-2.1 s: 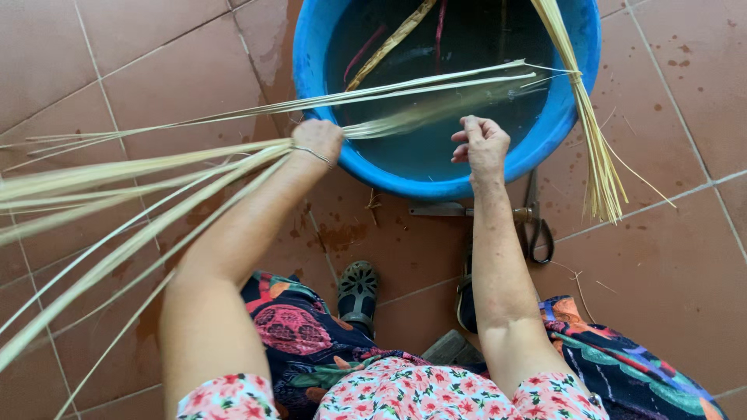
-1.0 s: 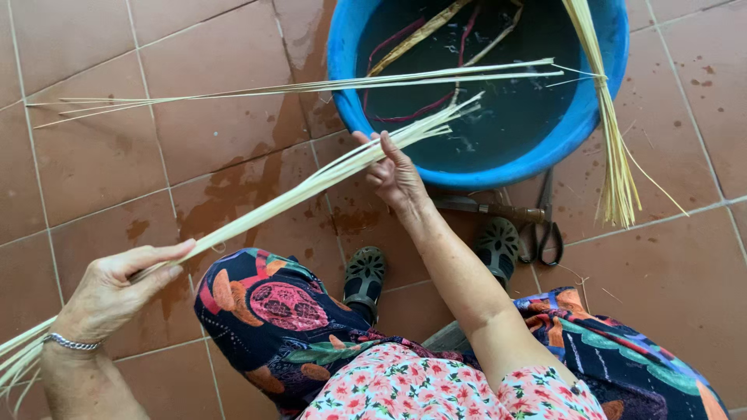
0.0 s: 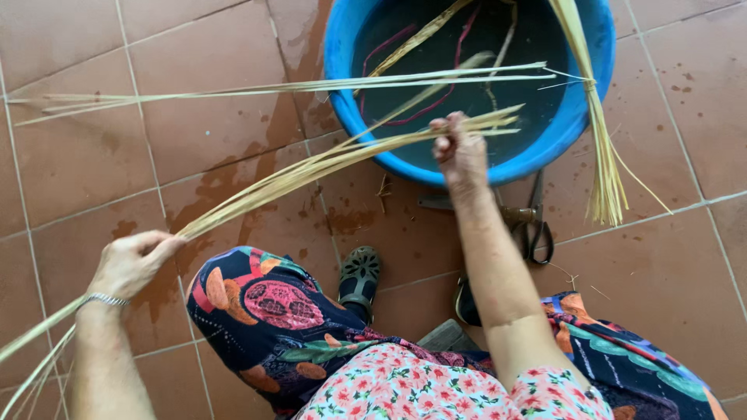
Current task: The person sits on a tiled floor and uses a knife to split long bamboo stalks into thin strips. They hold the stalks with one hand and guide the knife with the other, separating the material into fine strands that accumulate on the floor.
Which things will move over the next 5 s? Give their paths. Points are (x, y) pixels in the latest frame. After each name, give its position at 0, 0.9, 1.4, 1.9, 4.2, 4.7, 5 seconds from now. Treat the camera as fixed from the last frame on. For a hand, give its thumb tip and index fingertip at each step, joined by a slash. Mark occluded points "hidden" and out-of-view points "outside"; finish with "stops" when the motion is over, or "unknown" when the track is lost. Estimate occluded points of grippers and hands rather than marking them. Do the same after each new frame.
large loose bundle of bamboo strips: (251, 199) (284, 204) (336, 156) (330, 123) (542, 102) (571, 110) (570, 31)
left hand: (177, 244)/(173, 241) (214, 247)/(217, 246) (234, 219)/(225, 220) (286, 144)/(286, 139) (351, 155)/(349, 158) (320, 151)/(319, 147) (288, 87)/(286, 64)
right hand: (460, 113)/(453, 117) (473, 109)/(462, 84) (636, 22)/(627, 39) (533, 115)/(537, 118) outside outside outside

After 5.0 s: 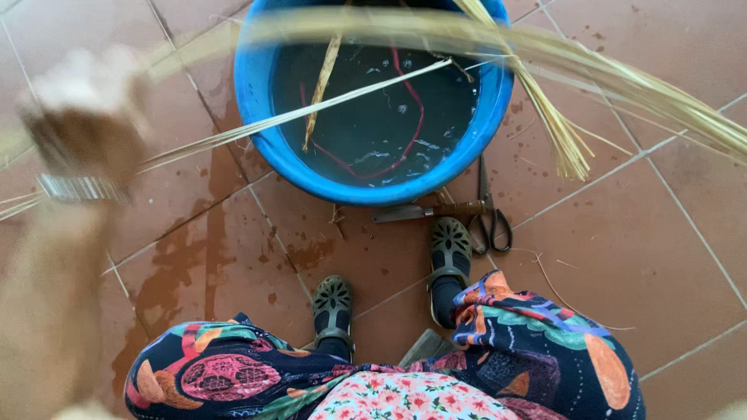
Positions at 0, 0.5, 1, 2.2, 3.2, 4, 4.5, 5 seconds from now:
large loose bundle of bamboo strips: (467, 35) (423, 18) (442, 37) (403, 4) (348, 63) (368, 132) stops
small bunch of thin bamboo stalks: (222, 138) (222, 138) (225, 160) (151, 278) (153, 237) (162, 244) (155, 244) (143, 250)
wooden-handled knife: (428, 212) (428, 212) (428, 212) (428, 212) (428, 212) (428, 212) (427, 226) (445, 210)
left hand: (187, 159)/(178, 137) (353, 122)/(345, 73) (369, 130)/(368, 125) (308, 177)/(305, 185) (291, 153)/(291, 153) (283, 150)/(284, 144) (278, 143)/(279, 139) (289, 146)/(289, 150)
right hand: outside/(739, 228) (590, 124)/(569, 118) (555, 134)/(532, 127) (476, 89)/(498, 79) (474, 94)/(472, 94) (458, 207)/(457, 199) (447, 229)/(438, 213) (480, 205)/(444, 180)

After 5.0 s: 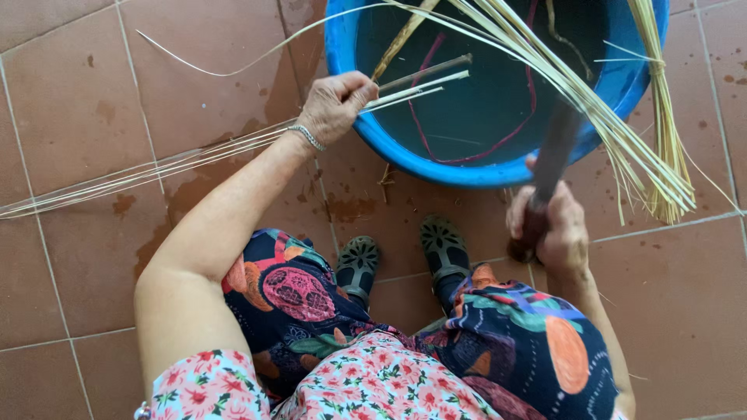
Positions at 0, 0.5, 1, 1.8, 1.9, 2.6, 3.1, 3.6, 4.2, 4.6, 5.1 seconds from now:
wooden-handled knife: (544, 181) (511, 134) (483, 153) (487, 152) (487, 153) (479, 157) (471, 164) (489, 158) (458, 179) (476, 171) (477, 170)
long bamboo stalk: hidden (267, 148) (248, 179) (258, 162) (258, 162) (249, 160) (239, 162) (254, 178) (254, 188) (278, 179) (296, 175)
left hand: (375, 90)/(373, 95) (383, 126)/(377, 140) (444, 138)/(444, 138) (448, 149)/(439, 149) (448, 150)/(437, 150) (446, 154)/(434, 159) (445, 163)/(435, 164) (432, 153)/(422, 161) (446, 155)/(438, 159) (442, 146)/(417, 160) (440, 146)/(422, 159)
right hand: (566, 193)/(531, 159) (527, 132)/(481, 108) (498, 147)/(451, 132) (504, 156)/(452, 142) (504, 160)/(452, 142) (498, 159)/(452, 146) (487, 162)/(453, 157) (511, 144)/(441, 146) (495, 153)/(447, 178) (524, 135)/(471, 133) (523, 134)/(465, 128)

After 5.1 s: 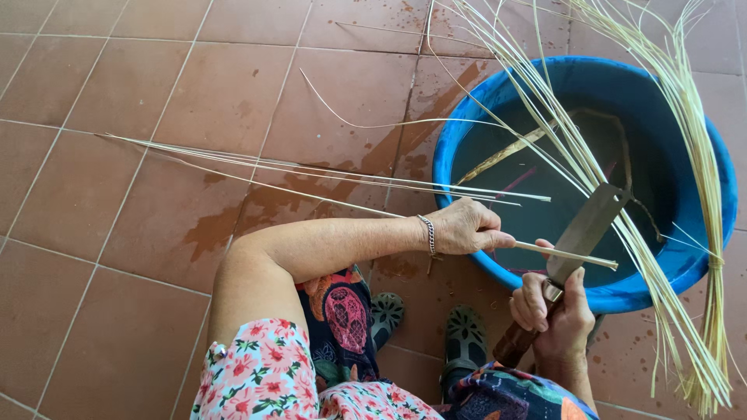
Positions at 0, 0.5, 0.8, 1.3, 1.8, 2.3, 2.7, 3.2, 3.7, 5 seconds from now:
wooden-handled knife: (558, 275) (553, 274) (552, 275) (532, 275) (556, 277) (506, 284) (502, 284) (507, 249) (521, 257) (555, 273)
long bamboo stalk: (379, 212) (401, 220) (407, 223) (421, 225) (442, 232) (409, 228) (410, 220) (396, 229) (427, 227) (340, 206)
thin split bamboo strip: hidden hidden hidden hidden hidden hidden hidden (572, 235) (465, 223) (413, 218)
left hand: (512, 245)/(488, 249) (513, 245)/(487, 247) (514, 246)/(486, 244) (529, 252)/(493, 249) (509, 245)/(497, 249) (561, 275)/(566, 243) (554, 257)/(554, 247) (504, 220)/(509, 199) (444, 145)/(447, 144) (518, 251)/(512, 249)
right hand: (589, 267)/(538, 240) (582, 267)/(539, 246) (584, 262)/(534, 240) (557, 262)/(519, 263) (585, 263)/(546, 239) (529, 248)/(500, 274) (517, 249)/(495, 271) (521, 241)/(508, 250) (538, 247)/(516, 236) (579, 273)/(541, 239)

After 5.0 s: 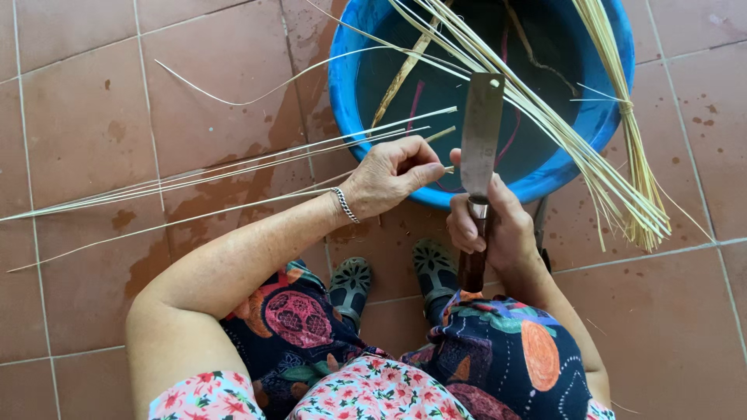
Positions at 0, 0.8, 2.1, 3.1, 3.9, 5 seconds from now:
wooden-handled knife: (477, 183) (469, 198) (467, 200) (455, 197) (461, 195) (453, 194)
thin split bamboo strip: (321, 184) (318, 192) hidden (323, 192) (317, 188) (299, 190)
left hand: (440, 173)/(435, 172) (436, 172)/(434, 170) (441, 175)/(435, 174) (439, 177)/(427, 177) (432, 181)/(424, 182) (431, 186)/(425, 189)
right hand: (500, 174)/(454, 152) (490, 188)/(444, 165) (491, 190)/(444, 171) (481, 188)/(441, 173) (481, 179)/(433, 175) (476, 183)/(431, 183)

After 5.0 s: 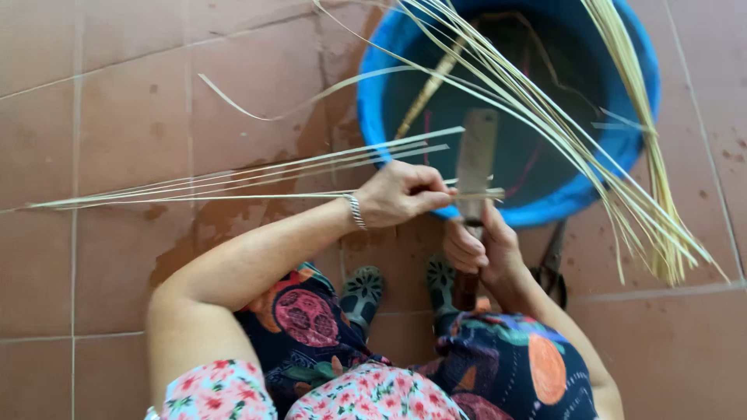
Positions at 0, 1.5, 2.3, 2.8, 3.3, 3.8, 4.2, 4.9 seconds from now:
wooden-handled knife: (472, 208) (502, 213) (494, 210) (491, 213) (460, 216) (497, 210) (500, 209) (479, 214)
long bamboo stalk: (257, 196) (304, 191) (330, 191) (333, 197) (335, 204) (419, 191) (429, 193) (441, 199)
thin split bamboo strip: (321, 194) (209, 245) stops
left hand: (450, 198)/(445, 201) (438, 201)/(436, 202) (438, 203)/(434, 199) (430, 206)/(423, 206) (443, 205)/(437, 206) (428, 194)/(423, 180) (430, 198)/(431, 195) (434, 205)/(433, 204)
right hand: (494, 199)/(450, 195) (529, 206)/(459, 198) (518, 199)/(479, 227) (516, 206)/(460, 194) (485, 210)/(441, 195) (524, 202)/(481, 184) (527, 200)/(469, 180) (500, 208)/(445, 196)

